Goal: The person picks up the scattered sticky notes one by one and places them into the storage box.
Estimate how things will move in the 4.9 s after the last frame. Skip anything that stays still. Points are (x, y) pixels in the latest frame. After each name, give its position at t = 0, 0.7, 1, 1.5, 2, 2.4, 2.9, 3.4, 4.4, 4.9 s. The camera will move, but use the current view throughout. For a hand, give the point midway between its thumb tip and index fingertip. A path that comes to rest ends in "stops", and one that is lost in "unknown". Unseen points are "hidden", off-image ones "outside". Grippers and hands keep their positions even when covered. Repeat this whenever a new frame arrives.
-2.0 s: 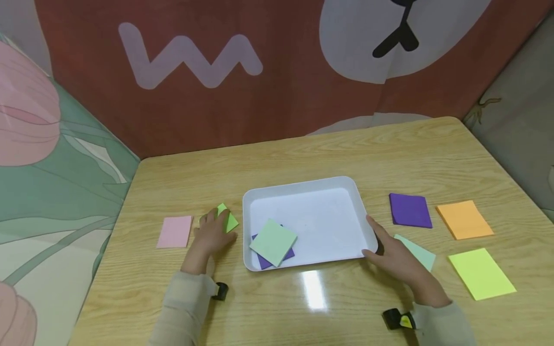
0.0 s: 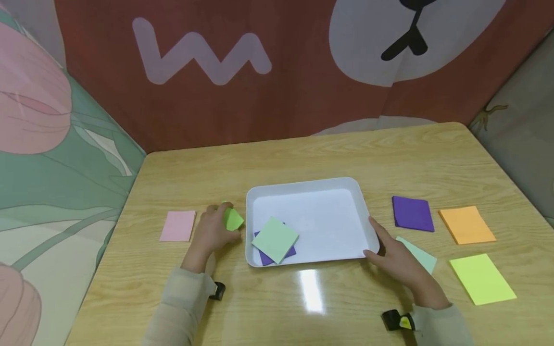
lime green sticky note pad: (228, 219) (228, 218) (228, 218) (228, 217) (231, 218) (234, 218) (240, 218) (246, 218) (263, 227) (271, 231)
left hand: (237, 220) (236, 220) (236, 220) (238, 218) (241, 219) (244, 219) (250, 219) (254, 221) (272, 230) (280, 235)

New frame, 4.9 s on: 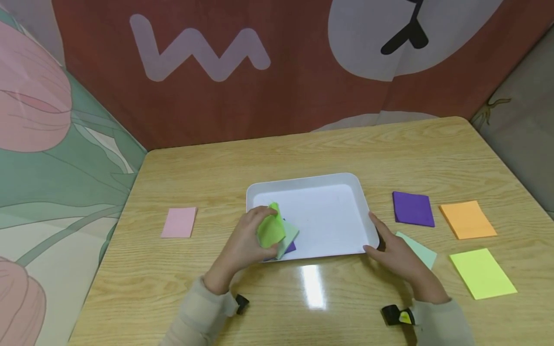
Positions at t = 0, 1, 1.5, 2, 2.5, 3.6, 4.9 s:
left hand: (279, 232) (284, 235) (286, 237) (288, 239) (288, 240) (291, 237) (271, 221)

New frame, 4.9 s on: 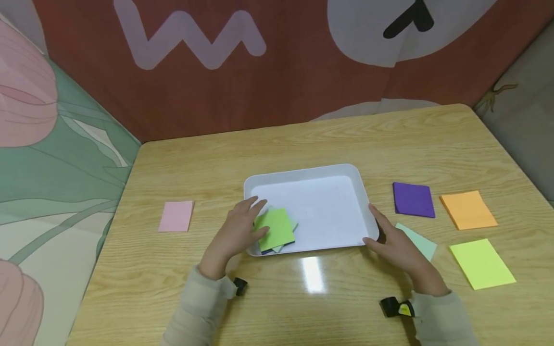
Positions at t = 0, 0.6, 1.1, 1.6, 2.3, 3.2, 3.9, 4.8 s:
left hand: (270, 216) (247, 209) (232, 205) (222, 205) unknown

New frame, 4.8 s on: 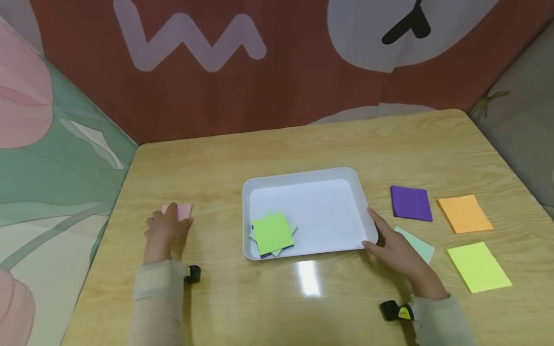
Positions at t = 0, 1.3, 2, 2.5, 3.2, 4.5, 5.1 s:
pink sticky note pad: (177, 217) (186, 212) (201, 211) (218, 210) (245, 213) (267, 222) (272, 226)
left hand: (185, 212) (191, 211) (206, 208) (222, 207) (250, 212) (272, 221) (278, 225)

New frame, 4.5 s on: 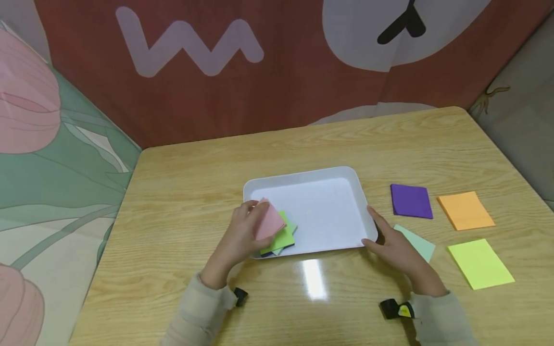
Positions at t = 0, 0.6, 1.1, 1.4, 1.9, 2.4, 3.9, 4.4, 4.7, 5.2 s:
pink sticky note pad: (267, 221) (272, 225) (275, 228) (276, 231) stops
left hand: (273, 220) (278, 224) (281, 229) (283, 232) (283, 231) (282, 231) (251, 220) (247, 219) stops

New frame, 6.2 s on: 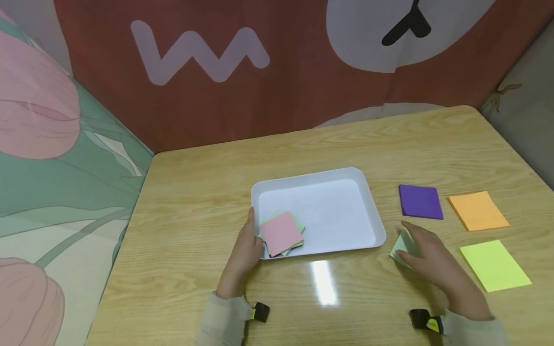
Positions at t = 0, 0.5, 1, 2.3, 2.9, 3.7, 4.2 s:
mint green sticky note pad: (414, 250) (413, 249) (411, 249) (405, 240) (400, 239) (379, 233) (368, 226)
right hand: (403, 237) (406, 247) (406, 246) (402, 236) (397, 236) (376, 229) (365, 223)

